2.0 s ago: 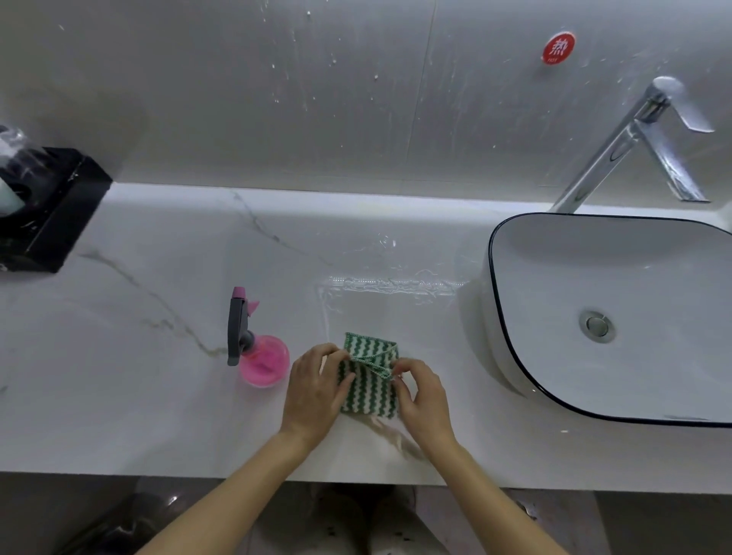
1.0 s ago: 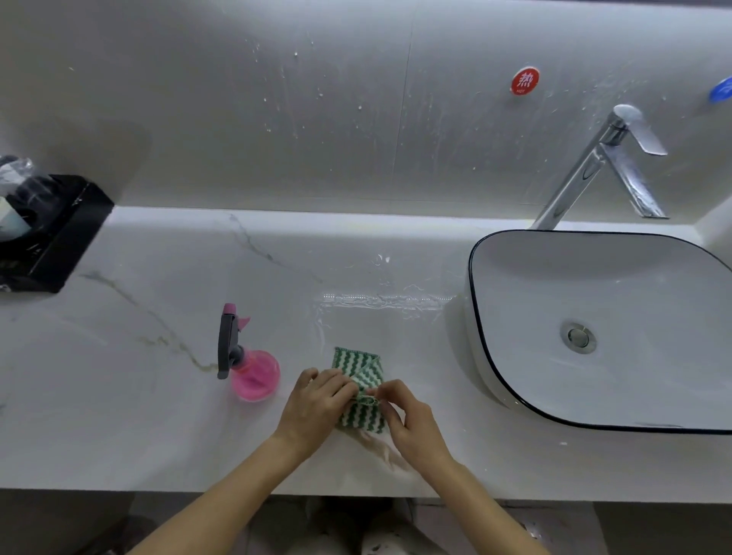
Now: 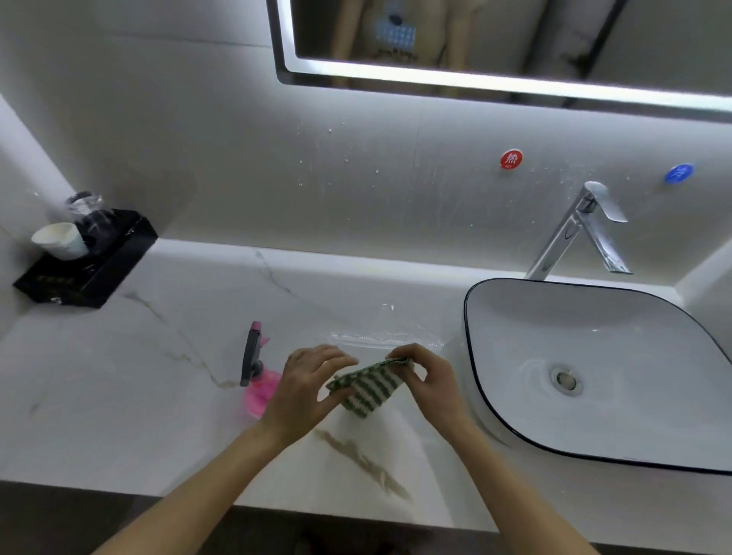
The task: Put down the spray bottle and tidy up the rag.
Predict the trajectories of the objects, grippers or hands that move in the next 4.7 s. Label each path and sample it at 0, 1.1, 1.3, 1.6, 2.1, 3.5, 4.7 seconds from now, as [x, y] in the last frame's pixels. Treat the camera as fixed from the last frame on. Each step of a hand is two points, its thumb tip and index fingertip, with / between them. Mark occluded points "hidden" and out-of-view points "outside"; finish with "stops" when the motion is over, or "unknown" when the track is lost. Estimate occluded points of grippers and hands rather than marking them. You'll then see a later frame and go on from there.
green and white striped rag: [369, 386] [374, 363] [380, 332] [374, 343] [380, 353] [382, 299] [382, 405]
left hand: [355, 386]/[353, 362] [378, 306]/[381, 301] [380, 311]/[386, 301] [380, 314]/[384, 296] [371, 317]/[377, 307] [316, 238]/[320, 238] [307, 446]/[307, 447]
right hand: [399, 369]/[388, 361] [371, 331]/[386, 322] [369, 324]/[393, 316] [380, 322]/[387, 306] [405, 315]/[395, 318] [477, 256]/[476, 262] [468, 470]/[462, 469]

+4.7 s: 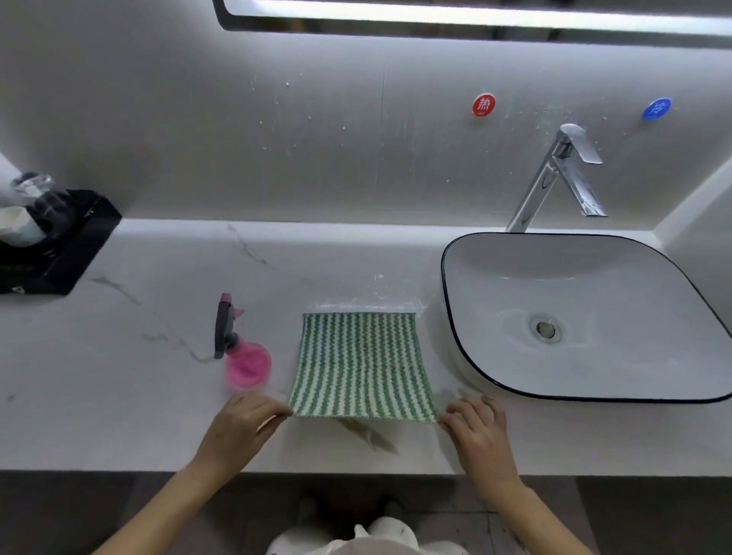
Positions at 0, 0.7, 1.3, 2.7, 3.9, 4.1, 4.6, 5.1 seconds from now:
green and white striped rag: [361, 366] [366, 377] [365, 376] [358, 352] [369, 348] [348, 345] [374, 355] [362, 359]
left hand: [286, 411]/[289, 413] [297, 440]/[299, 434] [295, 436]/[299, 425] [296, 326]/[299, 324] [376, 329]/[378, 319] [399, 354]/[404, 347] [408, 315]/[425, 308] [409, 320]/[412, 316]
right hand: [449, 420]/[444, 420] [451, 423]/[448, 429] [449, 424]/[447, 425] [423, 319]/[416, 319] [423, 377]/[432, 374] [428, 375]/[433, 370] [423, 362]/[424, 377] [421, 370]/[423, 378]

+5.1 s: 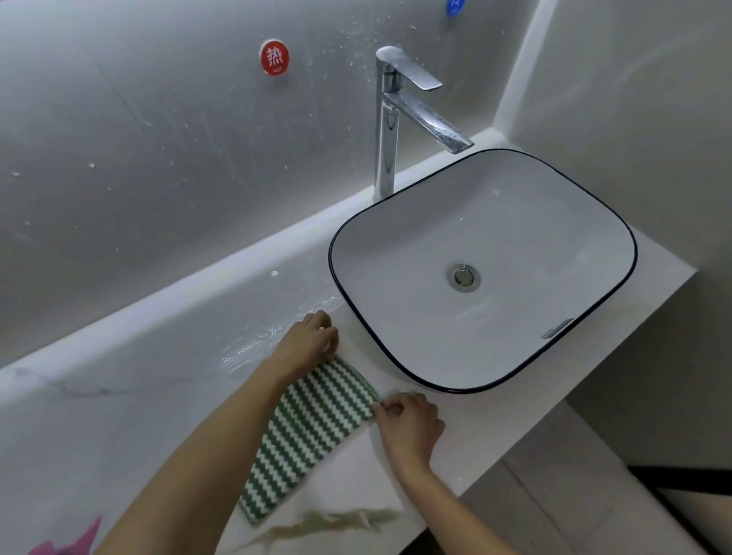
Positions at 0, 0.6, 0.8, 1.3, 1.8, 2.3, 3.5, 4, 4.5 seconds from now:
green and white striped rag: [307, 433] [285, 441] [268, 453] [259, 451] [259, 459] [263, 457] [252, 461] [260, 451] [258, 456]
left hand: [333, 350]/[334, 342] [311, 357]/[312, 353] [266, 386]/[265, 378] [206, 438]/[215, 428] [213, 420]/[226, 406] [262, 399]/[258, 393] [199, 402]/[198, 396] [212, 479]/[208, 443] [228, 547]/[214, 511]
right hand: [376, 400]/[382, 406] [359, 418]/[364, 418] [321, 440]/[328, 437] [247, 535]/[252, 520] [273, 514]/[277, 495] [296, 464]/[306, 473] [251, 498]/[261, 472] [252, 517]/[245, 448] [245, 539]/[217, 455]

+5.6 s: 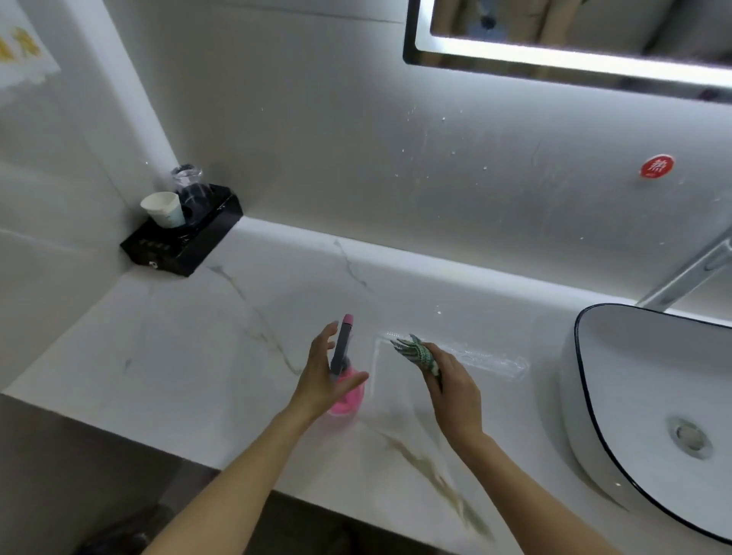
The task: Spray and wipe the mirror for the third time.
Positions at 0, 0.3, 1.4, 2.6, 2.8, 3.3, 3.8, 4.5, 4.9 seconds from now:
green and white striped rag: [417, 355] [431, 338] outside outside outside outside outside outside outside
pink spray bottle: [344, 378] [347, 375] outside outside outside [486, 126] [717, 32] outside outside
left hand: [372, 376]/[341, 325] [362, 360]/[360, 324] outside outside outside [526, 54]/[527, 44] outside outside outside
right hand: [426, 370]/[425, 345] [438, 348]/[443, 327] outside outside outside outside outside outside unknown

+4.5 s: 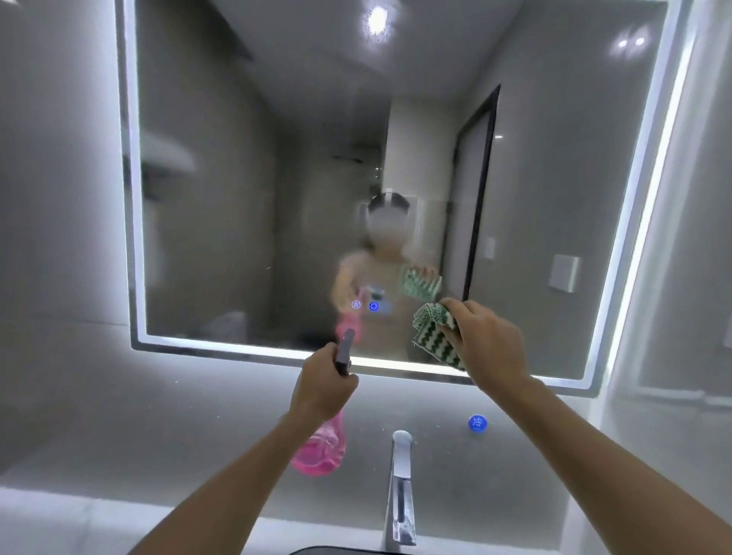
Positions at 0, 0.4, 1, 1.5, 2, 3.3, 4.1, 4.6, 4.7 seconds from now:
green and white striped rag: [436, 335] [451, 271] [477, 169] [624, 168] outside [563, 373] [248, 384] [135, 365] [140, 347]
pink spray bottle: [326, 426] [344, 302] [374, 186] [505, 184] [571, 219] [455, 435] [131, 475] [17, 424] [24, 404]
left hand: [343, 376]/[340, 372] [368, 248]/[364, 249] [392, 130]/[393, 124] [538, 132]/[542, 127] [602, 160]/[605, 162] [472, 392]/[474, 377] [157, 415]/[158, 405] [55, 377]/[70, 356] [58, 358]/[72, 336]
right hand: [443, 330]/[446, 311] [457, 264]/[460, 242] [485, 147]/[484, 121] [640, 142]/[639, 112] outside [574, 351]/[574, 337] [250, 359]/[258, 345] [140, 341]/[158, 339] [144, 323]/[161, 323]

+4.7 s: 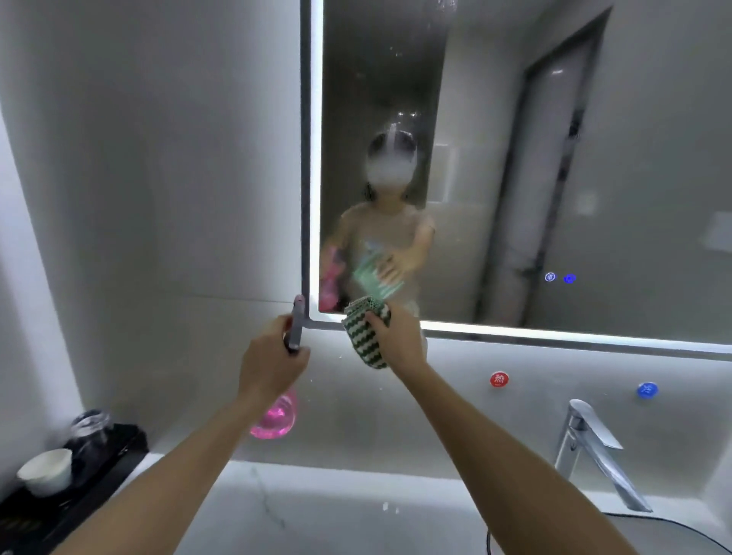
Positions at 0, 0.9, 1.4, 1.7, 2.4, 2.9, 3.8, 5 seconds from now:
green and white striped rag: [366, 332] [412, 83] [382, 149] [370, 152] [342, 9] outside [327, 137] [385, 315]
pink spray bottle: [278, 395] [315, 124] [293, 181] [289, 193] [246, 71] outside [250, 183] [314, 365]
left hand: [294, 347]/[298, 323] [350, 60]/[339, 59] [312, 132]/[309, 131] [305, 145]/[304, 145] [270, 12]/outside outside [261, 132]/[259, 106] [331, 332]/[328, 317]
right hand: [371, 308]/[376, 306] [401, 89]/[408, 58] [355, 156]/[359, 135] [353, 160]/[348, 134] [321, 9]/outside outside [306, 144]/[305, 113] [376, 327]/[365, 306]

